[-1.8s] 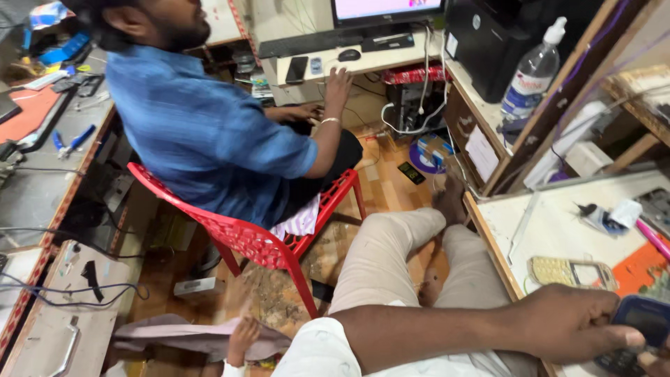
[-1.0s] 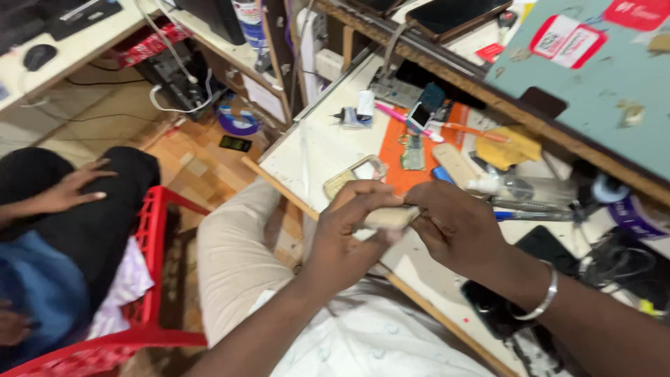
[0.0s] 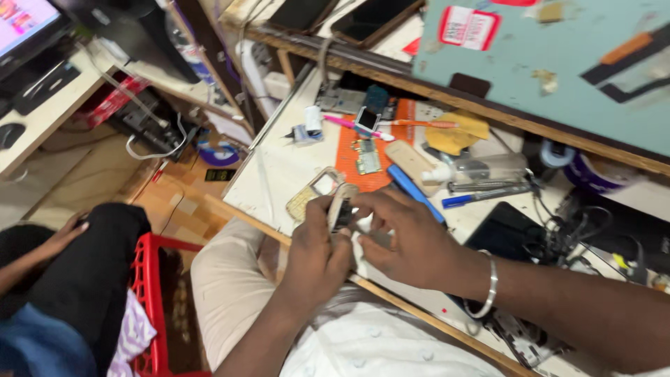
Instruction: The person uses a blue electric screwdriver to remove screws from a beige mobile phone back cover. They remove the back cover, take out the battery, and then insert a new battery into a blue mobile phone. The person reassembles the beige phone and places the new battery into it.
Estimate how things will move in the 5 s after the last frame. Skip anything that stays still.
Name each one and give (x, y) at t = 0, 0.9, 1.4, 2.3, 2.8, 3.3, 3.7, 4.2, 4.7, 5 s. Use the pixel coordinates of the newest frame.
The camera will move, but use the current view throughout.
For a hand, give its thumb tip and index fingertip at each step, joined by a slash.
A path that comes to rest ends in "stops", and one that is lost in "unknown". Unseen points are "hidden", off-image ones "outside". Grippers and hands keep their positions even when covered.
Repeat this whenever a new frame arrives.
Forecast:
blue and beige keypad phone: (341, 210) (322, 215) (328, 206) (344, 215) (337, 212) (337, 211) (331, 209) (340, 211) (351, 200) (353, 201)
black phone battery: (344, 213) (322, 215) (331, 210) (346, 222) (354, 204) (339, 214) (332, 210) hidden hidden hidden
left hand: (341, 229)/(336, 203) (321, 217)/(322, 203) (333, 222)/(327, 203) (353, 242)/(332, 195) (343, 236)/(337, 189) (347, 236)/(334, 184) (343, 234)/(335, 178) (311, 212)/(346, 190) (366, 236)/(319, 159) (361, 236)/(332, 163)
right hand: (365, 242)/(357, 204) (486, 117)/(490, 99) (416, 175)/(414, 150) (360, 230)/(367, 218) (370, 205)/(368, 188) (355, 220)/(356, 203) (357, 237)/(334, 197) (368, 215)/(353, 199) (363, 213)/(345, 194) (363, 213)/(350, 207)

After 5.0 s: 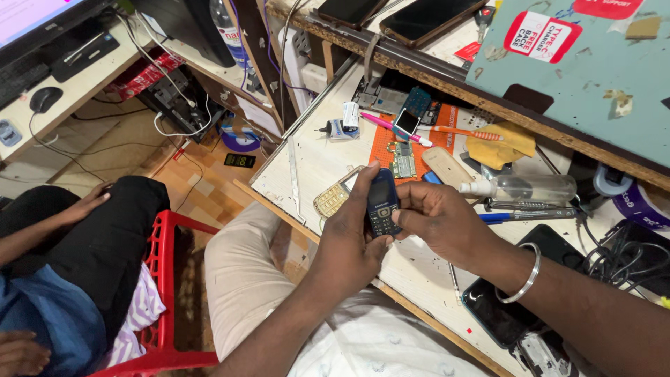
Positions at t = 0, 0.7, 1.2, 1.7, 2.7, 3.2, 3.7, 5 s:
right hand: (392, 217)/(378, 209) (404, 210)/(391, 199) (403, 209)/(389, 199) (396, 219)/(385, 214) stops

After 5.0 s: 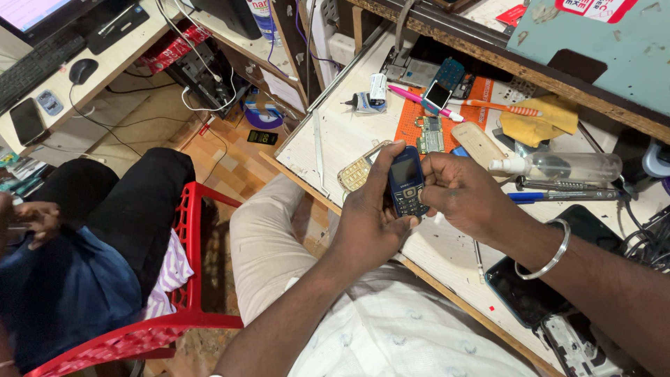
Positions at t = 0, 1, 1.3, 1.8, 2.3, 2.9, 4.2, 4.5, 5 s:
blue and beige keypad phone: (408, 183) (409, 182) (408, 184) (407, 163) (386, 174) (395, 161) (408, 176) (409, 175) (402, 181)
black phone battery: hidden hidden hidden hidden (392, 184) (397, 172) (418, 169) (481, 143) (452, 162)
left hand: (415, 221)/(397, 141) (411, 221)/(397, 142) (411, 221)/(398, 143) (416, 207)/(367, 132) (382, 189)/(401, 175) (385, 196)/(374, 133) (400, 209)/(387, 125) (397, 210)/(399, 126) (406, 211)/(410, 165)
right hand: (421, 196)/(408, 189) (424, 199)/(413, 190) (423, 200)/(415, 193) (417, 182)/(406, 165) (404, 205)/(393, 169) (422, 208)/(412, 186) (437, 193)/(426, 173) (502, 157)/(514, 155) (461, 181)/(470, 176)

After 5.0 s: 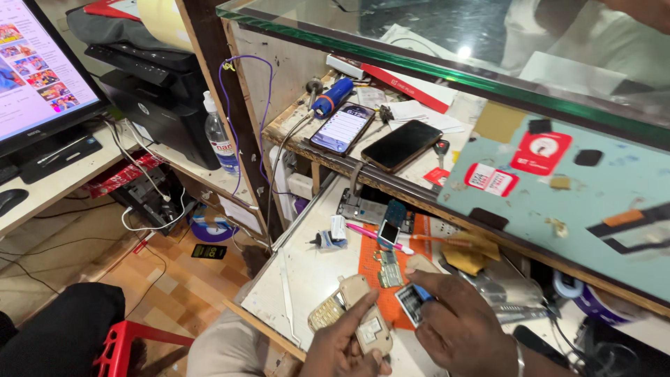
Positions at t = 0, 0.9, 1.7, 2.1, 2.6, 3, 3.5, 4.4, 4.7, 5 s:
blue and beige keypad phone: (366, 316) (379, 334) (370, 320) (375, 331) (381, 332) (375, 331) (378, 322) (363, 310) (362, 311) (352, 317)
black phone battery: (412, 304) hidden hidden (397, 337) stops
left hand: (375, 350)/(372, 298) (380, 339)/(366, 286) (369, 336)/(348, 295) (368, 341)/(363, 324) (383, 363)/(369, 316) (373, 354)/(372, 336) (361, 344)/(361, 314) (344, 310)/(336, 280) (345, 318)/(308, 268) (341, 326)/(313, 277)
right hand: (422, 320)/(430, 318) (405, 366)/(390, 328) (399, 349)/(401, 326) (401, 342)/(402, 314) (414, 323)/(405, 309) (406, 360)/(396, 320) (408, 339)/(406, 323) (400, 345)/(405, 329) (397, 346)/(405, 332) (386, 369)/(389, 348)

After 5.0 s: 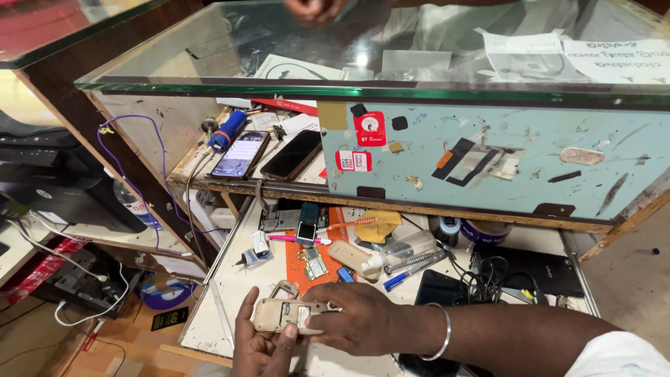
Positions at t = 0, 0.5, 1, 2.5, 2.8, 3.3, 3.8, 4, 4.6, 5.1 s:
blue and beige keypad phone: (288, 315) (288, 308) (295, 314) (296, 316) (301, 316) (302, 318) (285, 310) (282, 308) (297, 311) (296, 313)
black phone battery: (316, 313) (316, 313) (316, 313) (316, 313) (316, 313) (316, 313) (323, 308) (326, 306) (334, 283) (329, 285)
left hand: (287, 328)/(253, 295) (306, 333)/(256, 282) (313, 339)/(268, 290) (310, 342)/(268, 286) (313, 342)/(274, 284) (314, 347)/(280, 285) (301, 333)/(242, 287) (301, 334)/(239, 291) (307, 345)/(268, 285) (307, 340)/(266, 282)
right hand: (318, 345)/(314, 325) (321, 340)/(310, 306) (326, 336)/(311, 302) (323, 340)/(306, 297) (334, 354)/(330, 307) outside (327, 331)/(316, 298) (334, 318)/(322, 298) (332, 291)/(328, 279) (330, 292)/(323, 262)

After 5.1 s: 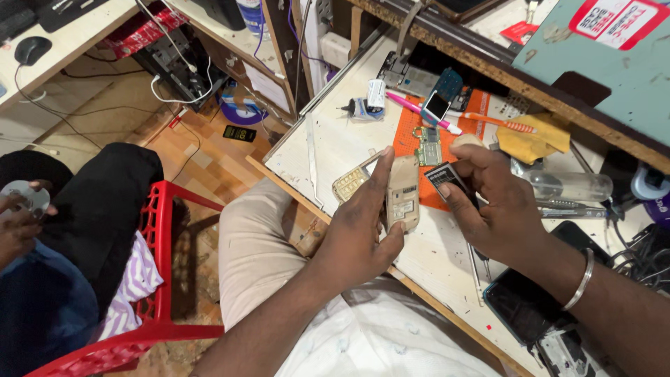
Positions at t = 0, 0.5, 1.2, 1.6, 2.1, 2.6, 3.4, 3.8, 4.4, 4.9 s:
blue and beige keypad phone: (402, 196) (395, 185) (398, 186) (402, 190) (401, 195) (399, 196) (399, 193) (395, 186) (399, 187) (394, 183)
black phone battery: (447, 183) (431, 188) (421, 206) (418, 210) (417, 218) (426, 218) (420, 208) (430, 197) (423, 206) (417, 185)
left hand: (400, 227)/(385, 146) (398, 217)/(367, 144) (405, 224)/(376, 146) (406, 231)/(381, 151) (403, 232)/(381, 153) (402, 230)/(378, 154) (407, 225)/(377, 149) (400, 217)/(365, 144) (402, 220)/(377, 149) (400, 215)/(377, 143)
right hand: (444, 191)/(456, 154) (430, 213)/(434, 168) (442, 222)/(415, 180) (425, 234)/(424, 193) (420, 227)/(420, 199) (420, 242)/(441, 227) (420, 224)/(438, 219) (427, 217)/(441, 207) (441, 224)/(434, 212) (419, 182)/(418, 169)

